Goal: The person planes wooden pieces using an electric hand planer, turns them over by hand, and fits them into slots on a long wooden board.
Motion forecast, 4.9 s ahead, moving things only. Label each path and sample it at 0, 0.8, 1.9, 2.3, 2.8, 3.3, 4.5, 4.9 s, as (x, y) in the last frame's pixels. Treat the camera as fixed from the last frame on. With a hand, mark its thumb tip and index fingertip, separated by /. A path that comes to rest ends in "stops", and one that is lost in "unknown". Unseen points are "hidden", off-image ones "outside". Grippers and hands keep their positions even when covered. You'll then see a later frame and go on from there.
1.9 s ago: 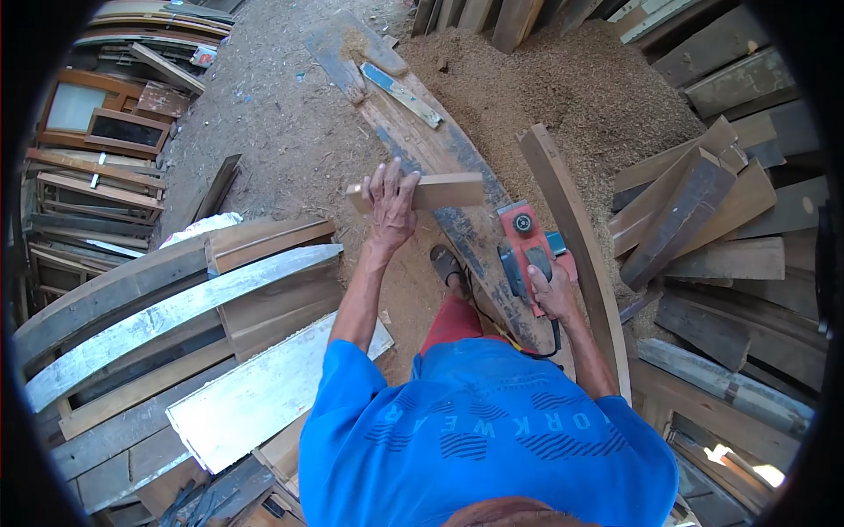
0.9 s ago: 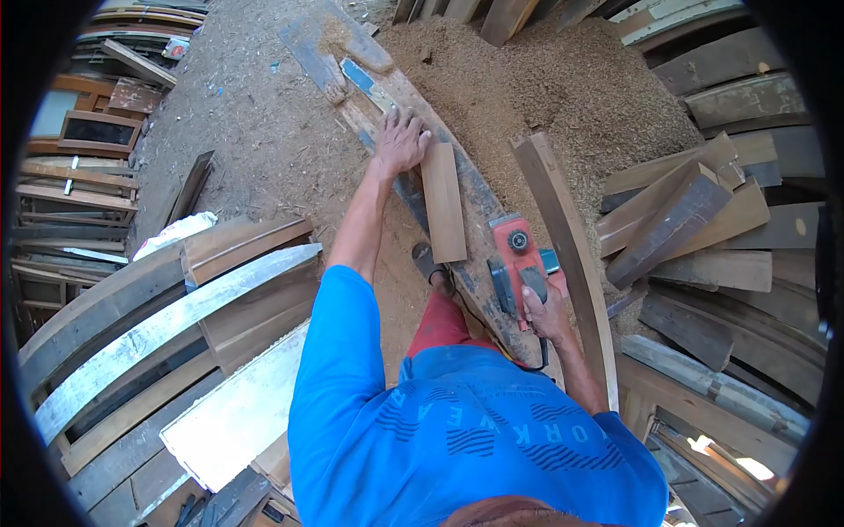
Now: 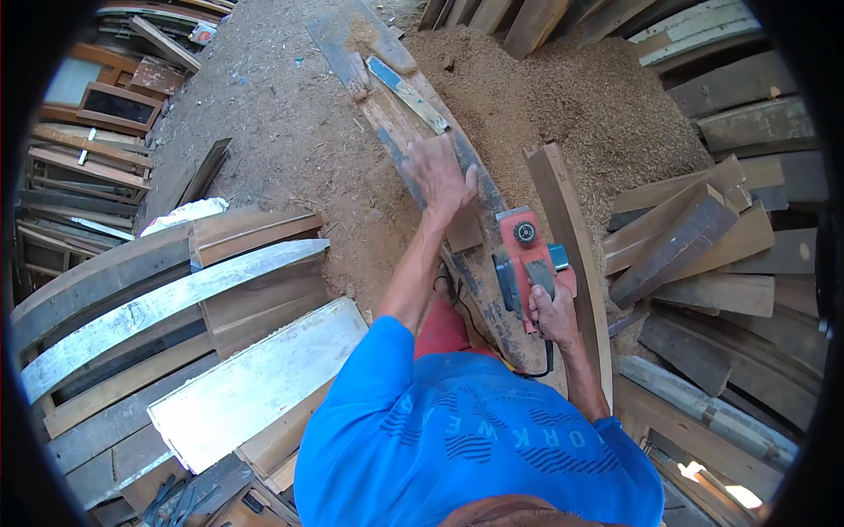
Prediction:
red electric hand planer: (531, 263) (535, 284) (536, 281) (489, 262) (452, 192) (446, 150) (540, 298) (540, 298)
left hand: (474, 175)/(446, 139) (465, 170)/(425, 140) (456, 160)/(423, 130) (402, 227)/(375, 215) (412, 327)/(402, 326) (382, 267)/(363, 258) (478, 207)/(442, 170) (472, 196)/(437, 162)
right hand: (535, 286)/(530, 287) (537, 305)/(534, 306) (537, 308)/(534, 307) (494, 290)/(494, 295) (451, 198)/(456, 206) (449, 139)/(448, 158) (539, 315)/(540, 323) (539, 316)/(541, 322)

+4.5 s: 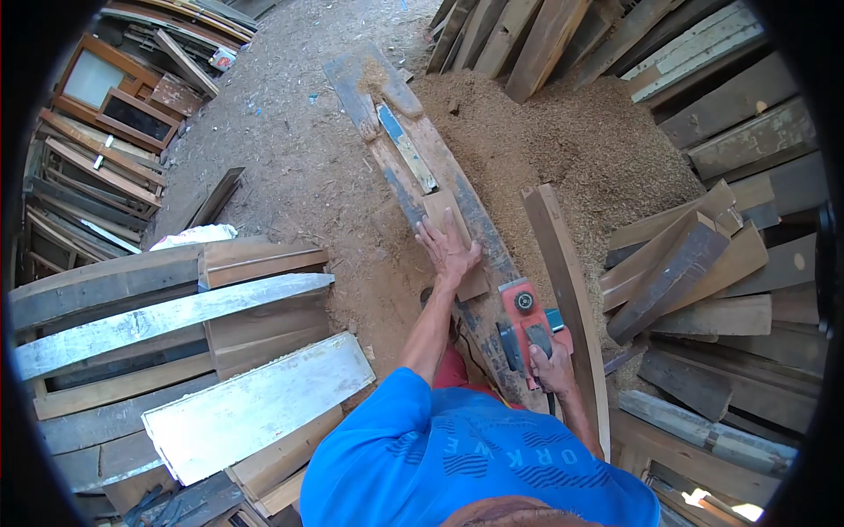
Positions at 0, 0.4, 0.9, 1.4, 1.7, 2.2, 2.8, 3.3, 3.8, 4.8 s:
red electric hand planer: (533, 329) (533, 329) (527, 318) (477, 280) (452, 229) (451, 217) (449, 243) (434, 182) (506, 278) (515, 322)
short light wooden plank: (455, 245) (454, 242) (458, 247) (436, 214) (436, 214) (436, 214) (436, 214) (436, 214) (436, 214) (414, 270)
left hand: (476, 245)/(443, 210) (471, 235)/(438, 202) (458, 234)/(422, 204) (414, 239)/(396, 228) (404, 309)/(395, 305) (397, 345)/(388, 342) (404, 356)/(398, 354) (391, 334)/(383, 332) (432, 237)/(396, 223) (414, 268)/(413, 264)
right hand: (532, 345)/(533, 354) (531, 347)/(534, 354) (531, 340)/(528, 344) (479, 293)/(485, 295) (448, 226)/(454, 237) (444, 212)/(446, 231) (441, 242)/(444, 256) (422, 159)/(427, 180) (502, 288)/(502, 299) (515, 338)/(515, 348)

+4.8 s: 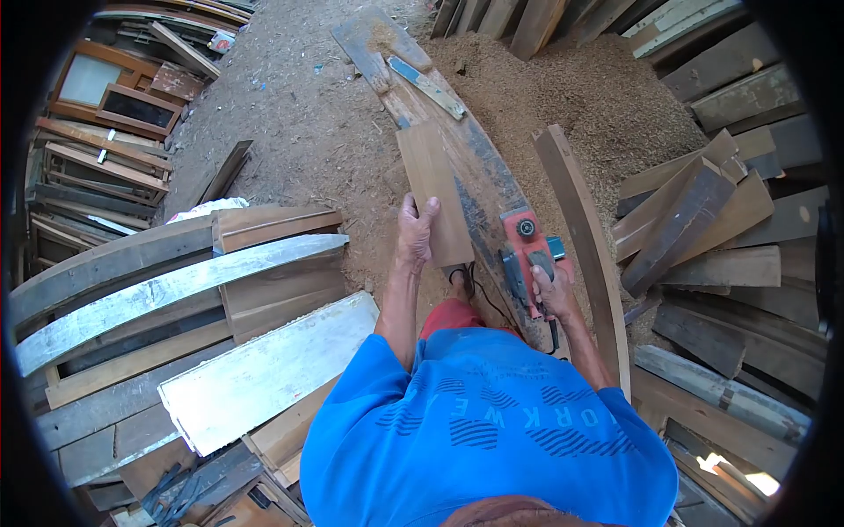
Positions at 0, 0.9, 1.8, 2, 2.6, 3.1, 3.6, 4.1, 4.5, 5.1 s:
short light wooden plank: (435, 194) (449, 222) (582, 288) (602, 346) (605, 470) (620, 490) (635, 472) (633, 472) (633, 469) (622, 494)
left hand: (434, 195)/(433, 194) (429, 207)/(456, 210) (575, 264)/(589, 286) (600, 321)/(606, 340) (577, 431)/(590, 417) (615, 467)/(626, 462) (614, 425)/(631, 417) (614, 425)/(628, 421) (615, 430)/(630, 421) (621, 478)/(641, 456)
right hand: (535, 267)/(535, 280) (537, 269)/(535, 274) (583, 346)/(592, 323) (597, 388)/(610, 364) (610, 480)/(617, 470) (604, 483)/(619, 478) (628, 468)/(636, 464) (624, 464)/(631, 463) (625, 463)/(632, 460) (627, 479)/(617, 469)

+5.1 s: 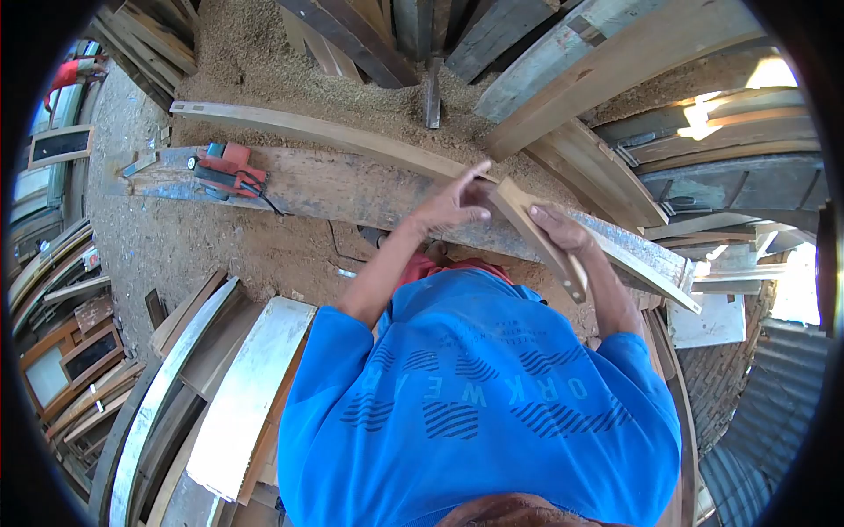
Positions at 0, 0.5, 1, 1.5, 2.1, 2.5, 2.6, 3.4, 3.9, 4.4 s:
short light wooden plank: (538, 235) (520, 218) (513, 192) (515, 189) (411, 195) (294, 203) (250, 207) (173, 250) (173, 234) (182, 240)
left hand: (490, 217)/(492, 171) (497, 196)/(488, 188) (466, 219)/(461, 211) (472, 221)/(463, 208) (379, 187)/(374, 171) (264, 209)/(270, 195) (236, 220)/(240, 199) (173, 263)/(168, 242) (170, 244)/(169, 231) (178, 249)/(180, 240)
right hand: (528, 213)/(519, 216) (520, 228)/(531, 214) (523, 207)/(534, 194) (525, 206)/(532, 191) (422, 187)/(419, 184) (339, 202)/(335, 204) (296, 210)/(293, 214) (223, 199)/(228, 187) (154, 183)/(154, 171) (158, 164)/(154, 154)

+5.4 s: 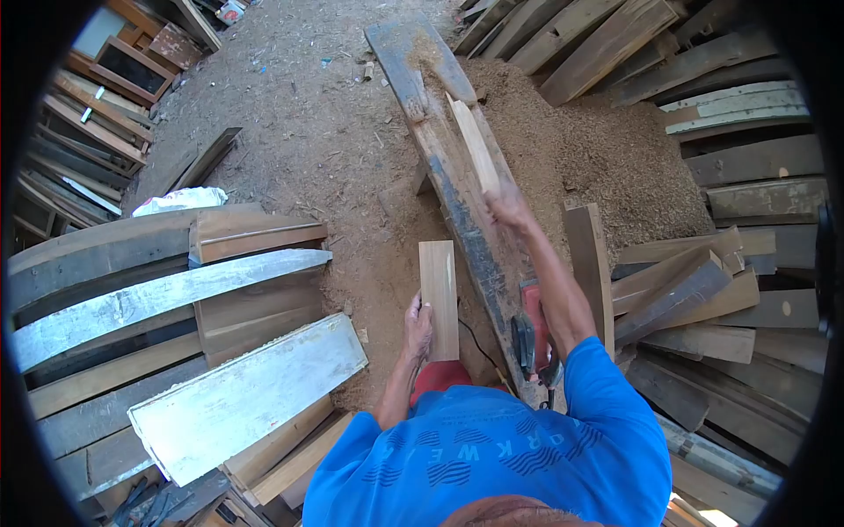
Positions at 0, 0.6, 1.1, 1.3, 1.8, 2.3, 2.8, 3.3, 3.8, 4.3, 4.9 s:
red electric hand planer: (535, 332) (535, 332) (535, 332) (535, 332) (535, 332) (535, 332) (543, 330) (550, 322) (499, 297) (489, 214) (519, 251)
short light wooden plank: (439, 300) (432, 305) (430, 308) (431, 308) (427, 303) (465, 269) (502, 254) (505, 247) (500, 226) stops
pointed wooden strip with blue paint: (475, 145) (516, 102) (509, 150) (494, 152) (457, 147) (458, 128) stops
left hand: (429, 306)/(430, 288) (425, 303)/(431, 289) (423, 299)/(429, 284) (424, 302)/(430, 287) (420, 306)/(424, 290) (454, 270)/(448, 249) (491, 264)/(455, 238) (481, 238)/(453, 213) (430, 308)/(424, 304) (426, 335)/(421, 331) (430, 305)/(413, 288)
right hand: (489, 193)/(487, 191) (549, 167)/(557, 164) (535, 205)/(543, 207) (526, 208)/(532, 203) (473, 198)/(483, 188) (506, 197)/(514, 191) (546, 367)/(555, 352) (550, 352)/(554, 345) (510, 323)/(508, 316) (499, 206)/(497, 211) (534, 257)/(527, 263)

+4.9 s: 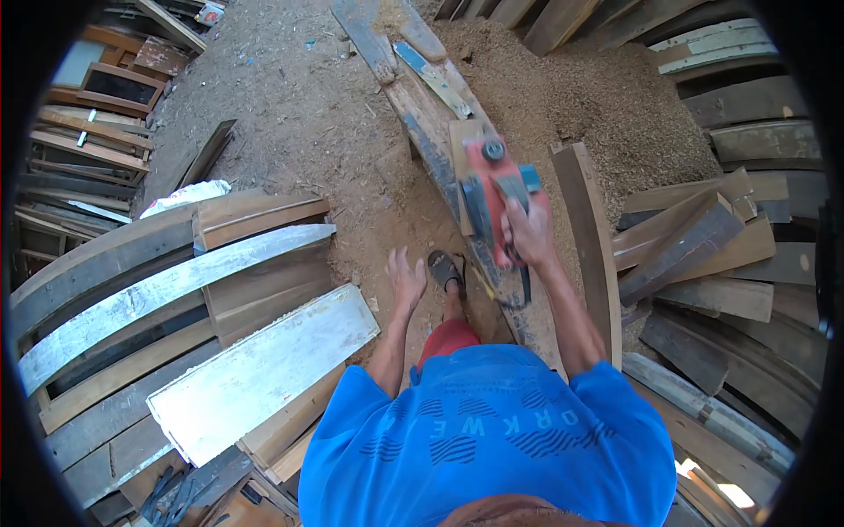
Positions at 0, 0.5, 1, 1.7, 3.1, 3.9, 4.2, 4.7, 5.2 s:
red electric hand planer: (501, 198) (554, 259) (560, 257) (525, 239) (480, 157) (469, 155) (457, 126) (543, 231) (555, 259)
short light wooden plank: (468, 165) (479, 177) (497, 170) (487, 178) (487, 178) (487, 178) (487, 178) (487, 178) (503, 185)
left hand: (421, 262)/(403, 247) (489, 126)/(473, 103) (485, 167)/(445, 141) (446, 158)/(401, 139) (409, 287)/(395, 283) (417, 291)/(405, 291) (408, 301)/(395, 298) (474, 191)/(434, 165) (466, 188)/(468, 168)
right hand: (509, 198)/(505, 207) (552, 282)/(552, 287) (555, 280)/(552, 286) (526, 266)/(523, 274) (475, 146)/(474, 165) (461, 158)/(467, 168) (448, 107)/(456, 133) (541, 237)/(537, 251) (548, 271)/(542, 277)

